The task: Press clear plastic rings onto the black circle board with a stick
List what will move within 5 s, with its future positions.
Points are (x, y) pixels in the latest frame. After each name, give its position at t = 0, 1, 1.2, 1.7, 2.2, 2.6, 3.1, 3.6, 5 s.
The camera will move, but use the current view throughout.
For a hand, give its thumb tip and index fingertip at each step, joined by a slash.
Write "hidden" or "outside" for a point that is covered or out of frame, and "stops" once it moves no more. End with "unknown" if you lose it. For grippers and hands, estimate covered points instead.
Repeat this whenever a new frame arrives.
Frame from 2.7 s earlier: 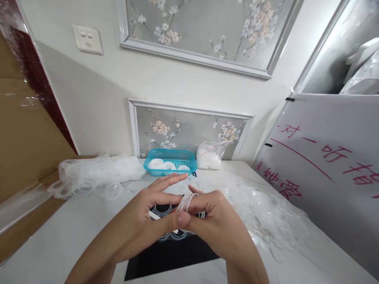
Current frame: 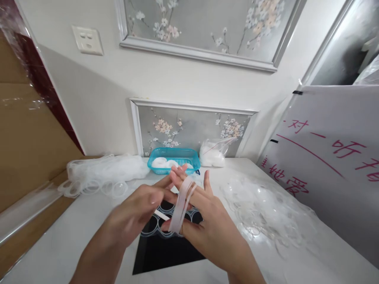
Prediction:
bunch of translucent plastic rings: (182, 205) (183, 212) (181, 209) (194, 196) (203, 210) (188, 227) (191, 210) (196, 215) (207, 208)
left hand: (175, 202)/(192, 206) (171, 233)/(184, 228) (172, 221)/(184, 212) (189, 219)/(190, 229) (187, 230)/(197, 240) (172, 230)/(189, 245) (195, 242)/(194, 256) (195, 240)/(181, 264) (188, 226)/(195, 252)
right hand: (171, 216)/(163, 174) (163, 222)/(168, 168) (167, 217)/(166, 172) (188, 198)/(184, 162) (187, 202)/(184, 169) (162, 243)/(176, 172) (176, 222)/(175, 172) (185, 209)/(186, 168) (263, 179)/(206, 178)

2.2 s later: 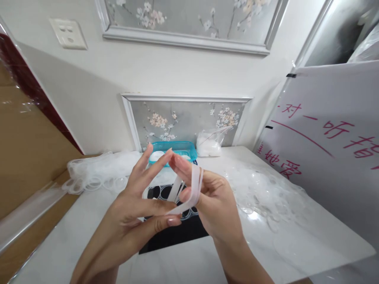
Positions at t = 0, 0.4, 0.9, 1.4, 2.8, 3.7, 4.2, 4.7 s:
bunch of translucent plastic rings: (188, 191) (175, 206) (178, 192) (181, 195) (191, 189) (193, 193) (193, 191) (188, 186)
left hand: (176, 209)/(185, 217) (160, 209)/(177, 221) (181, 217)/(182, 229) (177, 213)/(170, 236) (175, 205)/(183, 226) (170, 205)/(180, 229) (175, 205)/(187, 210) (166, 198)/(182, 200)
right hand: (173, 185)/(170, 157) (154, 222)/(160, 159) (167, 204)/(161, 160) (173, 192)/(168, 154) (238, 159)/(189, 163) (251, 159)/(189, 164) (203, 179)/(189, 175) (199, 171)/(187, 170)

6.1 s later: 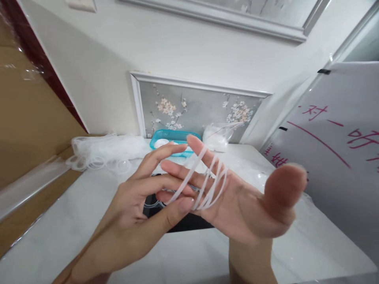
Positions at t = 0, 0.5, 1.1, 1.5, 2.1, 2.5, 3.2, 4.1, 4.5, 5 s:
bunch of translucent plastic rings: (204, 181) (201, 181) (194, 173) (194, 176) (195, 181) (195, 181) (196, 184) (196, 183) (194, 184) (186, 191)
left hand: (190, 196)/(197, 194) (191, 198)/(194, 203) (171, 165)/(165, 145) (180, 186)/(180, 175) (182, 190)/(181, 187) (183, 194)/(186, 191) (180, 196)/(189, 200) (178, 194)/(188, 202) (173, 188)/(181, 193) (167, 166)/(167, 170)
right hand: (296, 158)/(186, 142) (287, 152)/(179, 140) (141, 223)/(160, 146) (157, 198)/(162, 151) (155, 201)/(159, 153) (151, 204)/(156, 156) (160, 197)/(158, 154) (163, 193)/(158, 154) (160, 197)/(157, 153) (141, 224)/(148, 163)

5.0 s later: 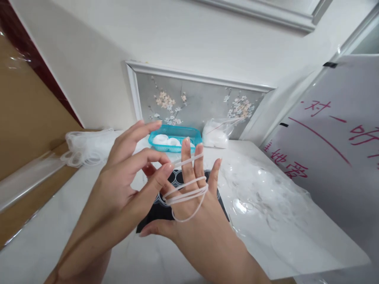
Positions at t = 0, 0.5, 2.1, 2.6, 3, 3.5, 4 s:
bunch of translucent plastic rings: (187, 189) (183, 197) (184, 222) (186, 224) (187, 216) (185, 153) (183, 154)
left hand: (167, 163)/(166, 167) (154, 165)/(159, 178) (165, 177)/(175, 184) (159, 170)/(160, 193) (136, 151)/(155, 163) (185, 164)/(184, 162) (182, 163)/(181, 154)
right hand: (139, 224)/(145, 160) (137, 230)/(138, 168) outside/(117, 196) (150, 223)/(125, 185) (152, 204)/(160, 150) (174, 150)/(182, 135) (177, 153)/(177, 145)

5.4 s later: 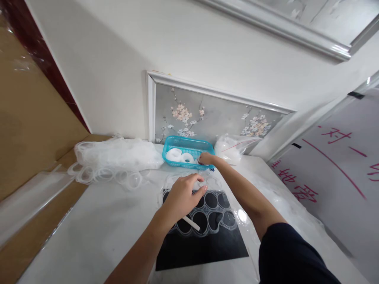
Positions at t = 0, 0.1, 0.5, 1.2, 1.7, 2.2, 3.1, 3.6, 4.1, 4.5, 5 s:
white stick tool: (188, 220) (188, 220) (188, 220) (188, 220) (236, 248) outside outside outside stops
clear plastic sheet with circle cutouts: (200, 211) (200, 211) (200, 211) (200, 211) (203, 210) (258, 198) hidden hidden hidden hidden hidden
left hand: (206, 187)/(206, 184) (205, 187)/(206, 184) (204, 188)/(205, 185) (172, 173)/(173, 171) (197, 196)/(190, 183) (257, 173)/(253, 172) (204, 157)/(201, 153) (202, 159)/(202, 155) (204, 159)/(203, 157) (201, 159)/(201, 156) (199, 157)/(197, 154)
right hand: (196, 161)/(196, 158) (197, 162)/(198, 159) (196, 163)/(197, 161) (189, 192)/(194, 191) (242, 252)/(251, 264) (291, 269)/outside (285, 263)/outside (284, 262)/outside (282, 261)/outside stops

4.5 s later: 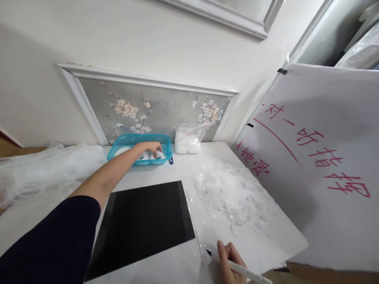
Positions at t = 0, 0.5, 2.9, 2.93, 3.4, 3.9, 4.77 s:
white stick tool: (238, 267) (239, 268) (168, 225) (168, 225) (168, 225) (168, 225) (176, 222)
right hand: (220, 241)/(227, 265) (219, 242)/(227, 264) (156, 158)/(159, 155) (156, 157)/(159, 155) (155, 156)/(158, 153) (158, 161)/(163, 163) (164, 225)/(167, 230)

